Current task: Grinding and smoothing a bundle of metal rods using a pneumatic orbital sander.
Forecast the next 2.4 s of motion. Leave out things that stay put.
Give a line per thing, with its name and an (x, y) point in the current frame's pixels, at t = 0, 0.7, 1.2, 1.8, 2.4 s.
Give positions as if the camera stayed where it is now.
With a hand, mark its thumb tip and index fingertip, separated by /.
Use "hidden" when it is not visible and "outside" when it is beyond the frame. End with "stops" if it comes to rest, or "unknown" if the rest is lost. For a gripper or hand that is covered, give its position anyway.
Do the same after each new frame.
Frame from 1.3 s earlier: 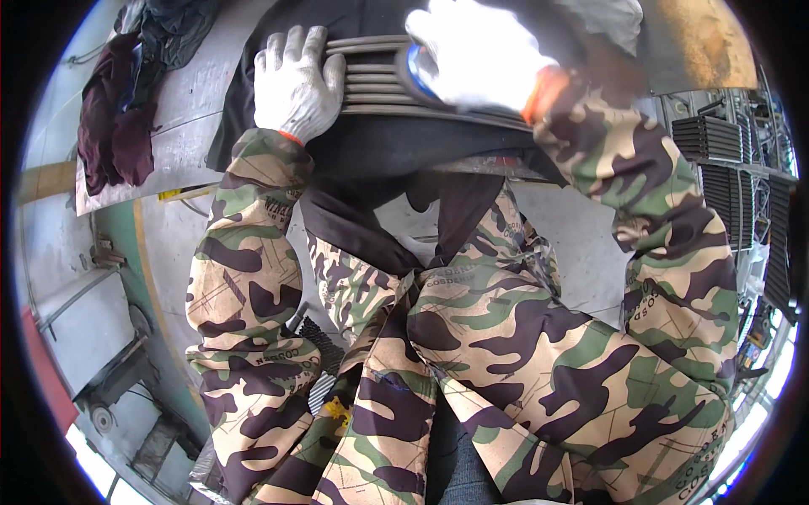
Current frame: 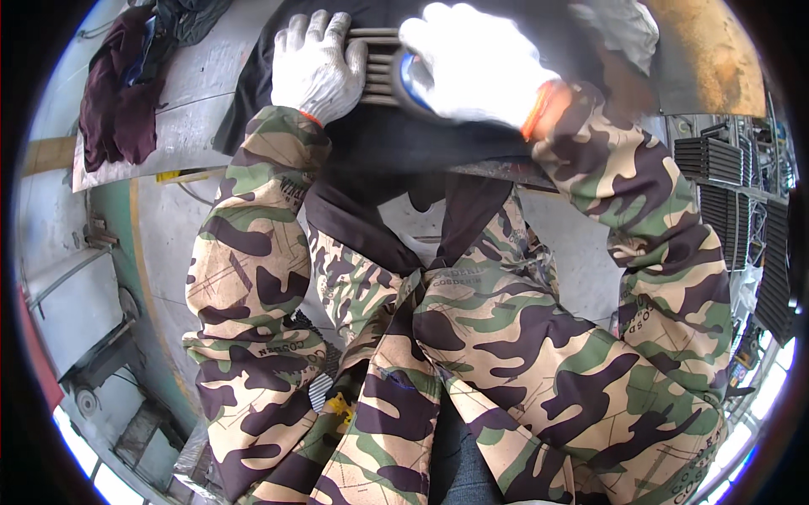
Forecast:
blue pneumatic orbital sander: (430, 78) (476, 79) (519, 108) (519, 80) (517, 70)
bundle of metal rods: (384, 68) (415, 71) (429, 73) (422, 81) (427, 76)
right hand: (418, 58)/(429, 42) (473, 55)/(484, 42) (522, 97)/(521, 76) (522, 63)/(524, 45) (512, 47)/(514, 31)

